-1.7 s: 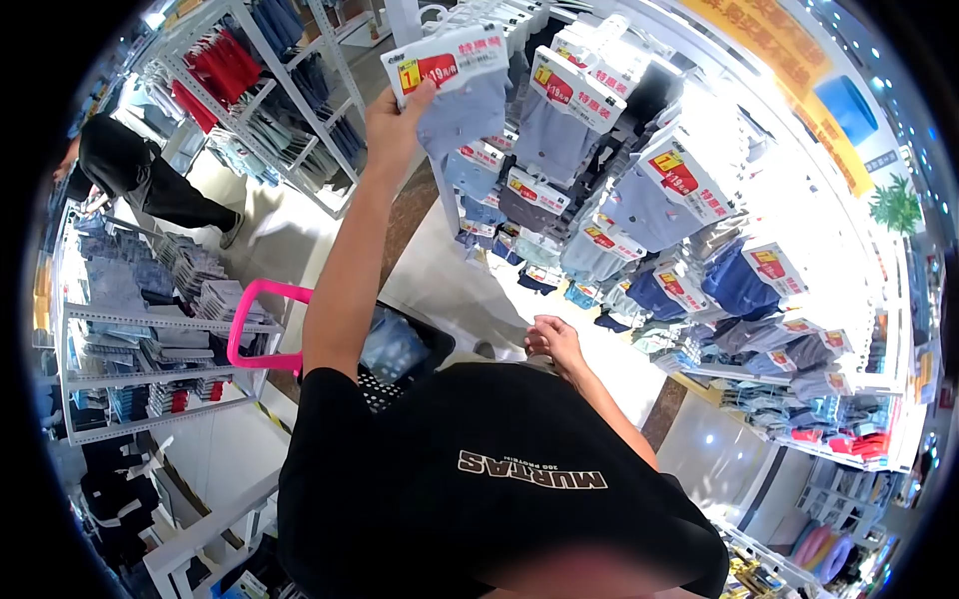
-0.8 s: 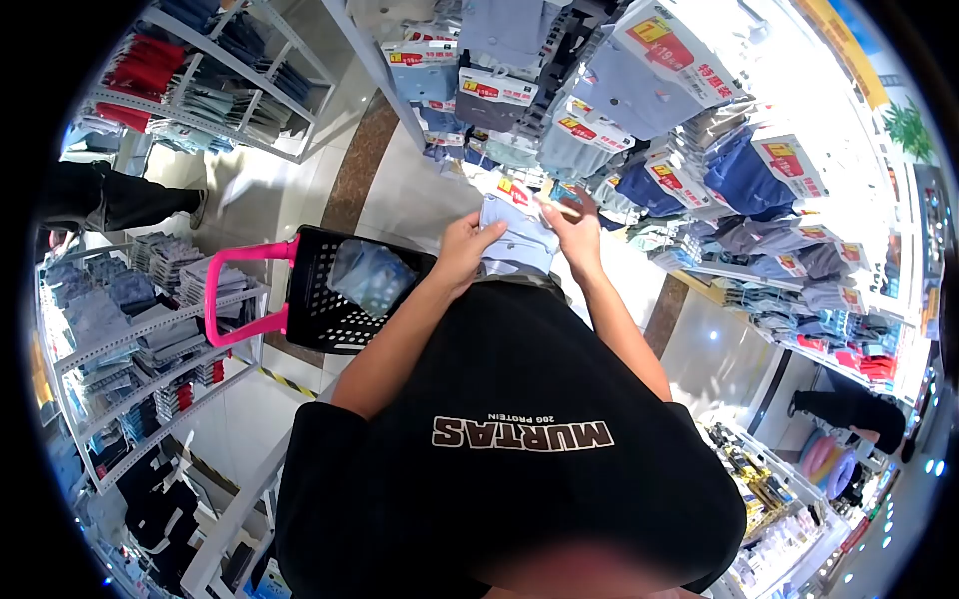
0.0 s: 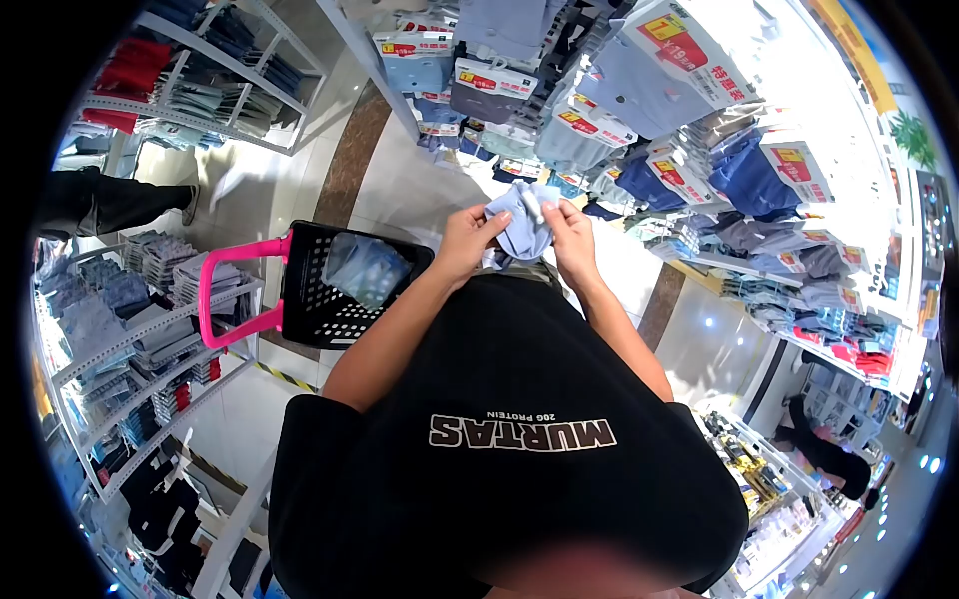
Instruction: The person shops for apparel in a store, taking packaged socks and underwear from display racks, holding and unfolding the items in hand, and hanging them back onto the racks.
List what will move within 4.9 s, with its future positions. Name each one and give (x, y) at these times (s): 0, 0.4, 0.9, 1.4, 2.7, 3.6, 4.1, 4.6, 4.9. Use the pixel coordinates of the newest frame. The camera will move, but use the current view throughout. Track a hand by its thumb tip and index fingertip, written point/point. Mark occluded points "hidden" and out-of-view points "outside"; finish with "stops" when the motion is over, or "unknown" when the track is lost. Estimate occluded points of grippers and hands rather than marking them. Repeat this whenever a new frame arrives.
light blue-gray underwear pack: (523, 220) (510, 221) (509, 226) (495, 216) outside (347, 35) stops
lavender-gray underwear pack: (503, 25) (503, 25) (503, 25) (503, 25) (503, 25) outside (503, 2) (521, 198) (521, 215)
left hand: (510, 215)/(514, 214) (506, 214)/(500, 220) (491, 214)/(492, 221) (492, 201)/(507, 206) (428, 201)/(439, 198) outside outside (509, 207)/(514, 188) (509, 241)/(513, 224)
right hand: (540, 207)/(533, 205) (509, 229)/(515, 211) (523, 220)/(523, 204) (498, 242)/(501, 217) outside (522, 241)/(523, 230) (545, 235)/(545, 226) (552, 168)/(543, 162) (554, 181)/(537, 179)

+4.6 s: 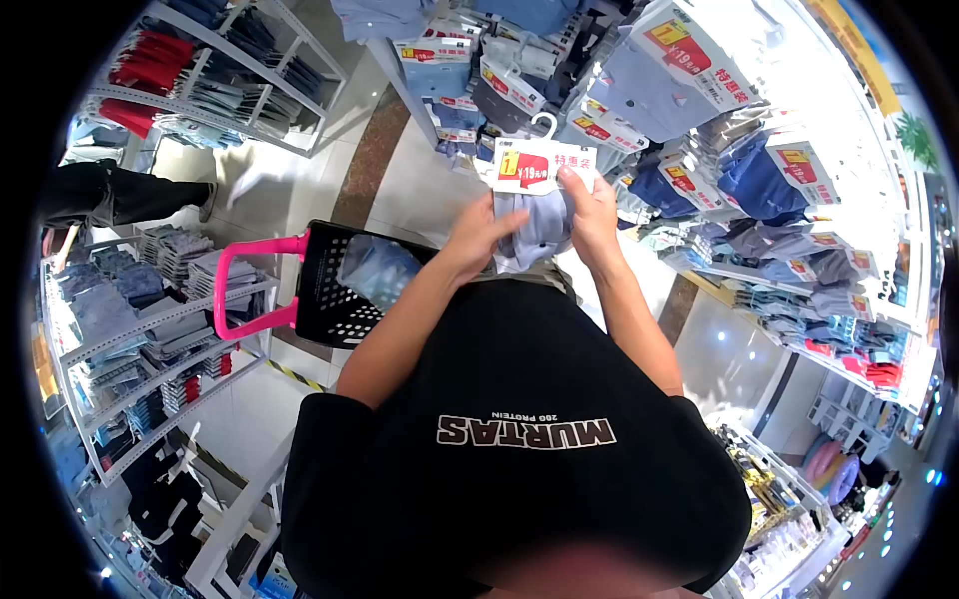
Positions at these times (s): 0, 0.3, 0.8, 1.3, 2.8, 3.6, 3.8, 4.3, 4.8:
lavender-gray underwear pack: (535, 199) (536, 217) (515, 231) (527, 222) (535, 222) (499, 198) (505, 139) outside outside
left hand: (523, 206)/(528, 189) (522, 240)/(527, 224) (508, 209)/(512, 207) (515, 216)/(523, 212) (512, 220)/(520, 221) (473, 197)/(485, 188) (460, 200)/(478, 194) (472, 210)/(488, 210) (497, 211)/(504, 214)
right hand: (565, 169)/(557, 164) (567, 183)/(551, 181) (528, 244)/(532, 217) (550, 209)/(542, 205) (545, 223)/(547, 210) (541, 195)/(520, 199) (548, 123)/(536, 116) outside (696, 132)/(711, 123)

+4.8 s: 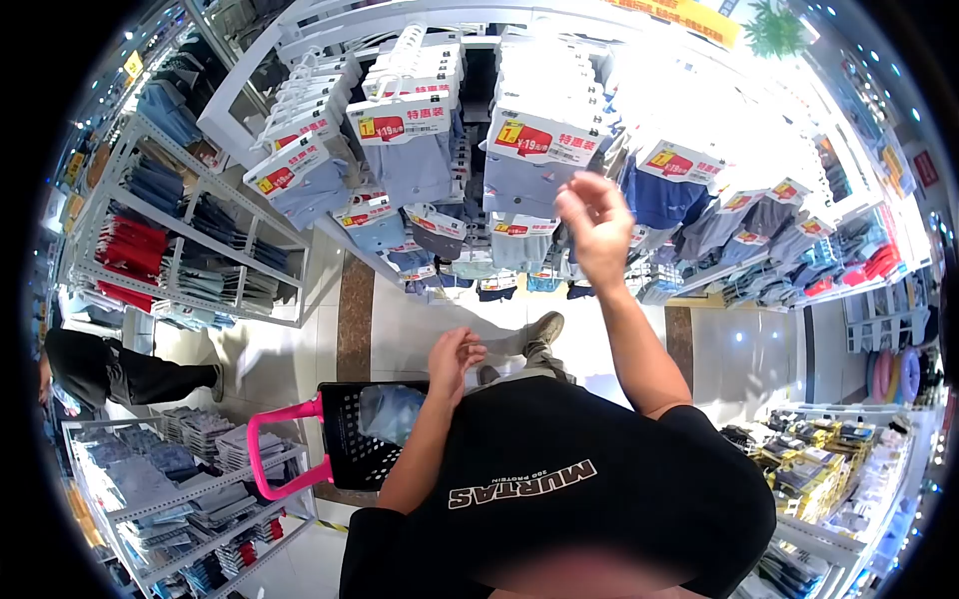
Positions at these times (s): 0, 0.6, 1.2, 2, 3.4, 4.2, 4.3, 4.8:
blue-gray underwear pack with small print: (535, 162) (520, 157) (505, 298) (486, 327) (488, 320) (511, 281) (540, 240) (540, 167)
left hand: (460, 330)/(468, 331) (464, 330)/(471, 329) (484, 322)/(485, 303) (476, 327)/(479, 319) (467, 333)/(474, 332) (471, 318)/(475, 302) (472, 321)/(477, 308) (485, 329)/(493, 326)
right hand: (560, 201)/(571, 185) (556, 163)/(554, 153) (526, 271)/(516, 266) (496, 325)/(493, 320) (496, 324)/(495, 304) (542, 269)/(534, 256) (567, 237)/(563, 222) (572, 176)/(573, 171)

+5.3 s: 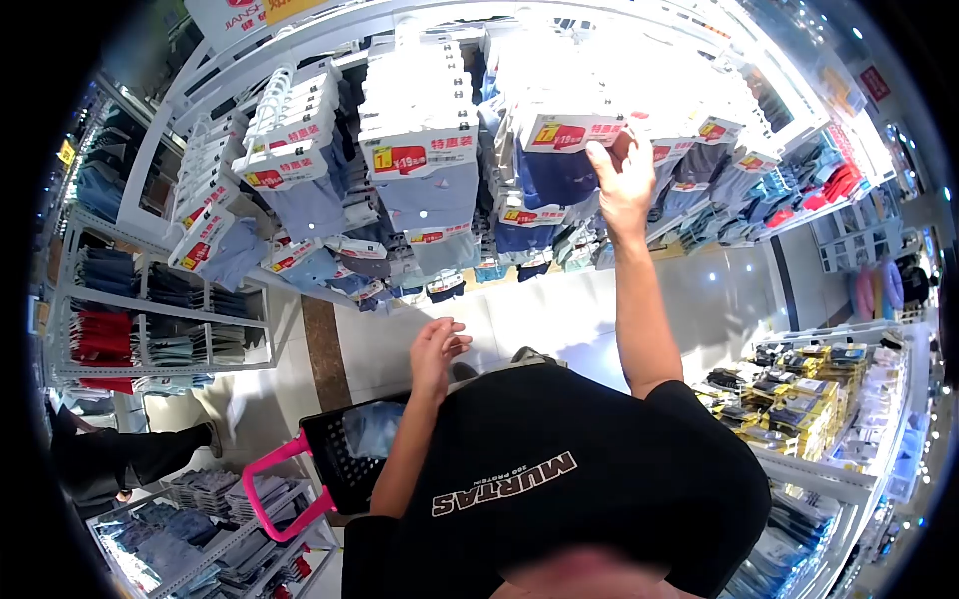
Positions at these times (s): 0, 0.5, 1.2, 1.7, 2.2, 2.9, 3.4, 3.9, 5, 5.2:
dark blue underwear pack: (568, 156) (581, 188) (562, 300) (571, 304) (572, 307) (573, 311) (570, 309) (565, 306) (571, 260) (600, 166)
left hand: (445, 325)/(450, 322) (547, 311)/(525, 281) (573, 293)/(569, 293) (572, 305)/(572, 301) (568, 308)/(567, 308) (563, 315)/(564, 313) (572, 315)/(565, 313) (558, 323)/(562, 310) (554, 301)/(552, 291) (560, 307)/(559, 301)
right hand: (592, 148)/(623, 123) (644, 169)/(629, 152) (588, 317)/(585, 296) (594, 292)/(585, 296) (584, 301)/(579, 296) (584, 307)/(577, 308) (580, 329)/(575, 302) (584, 310)/(577, 299) (610, 251)/(603, 238) (627, 177)/(622, 161)

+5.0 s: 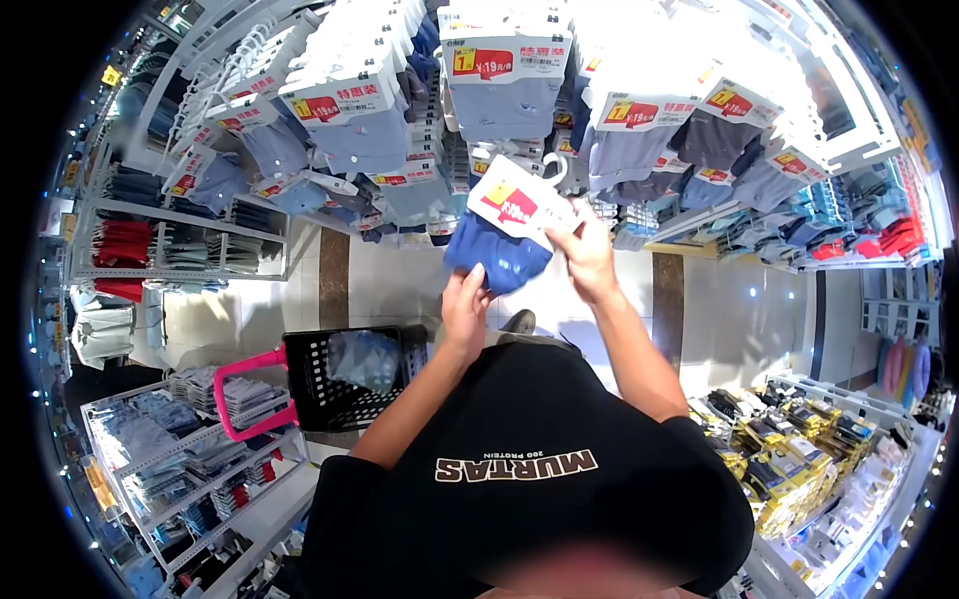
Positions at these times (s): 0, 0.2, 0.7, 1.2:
dark blue underwear pack: (508, 226) (519, 115) (489, 104) (498, 107)
left hand: (477, 269)/(486, 256) (487, 276)/(495, 270) (497, 288)/(504, 289) (517, 296)/(520, 299)
right hand: (548, 223)/(548, 207) (547, 129)/(555, 111) (519, 124)/(532, 105) (658, 153)/(675, 141)

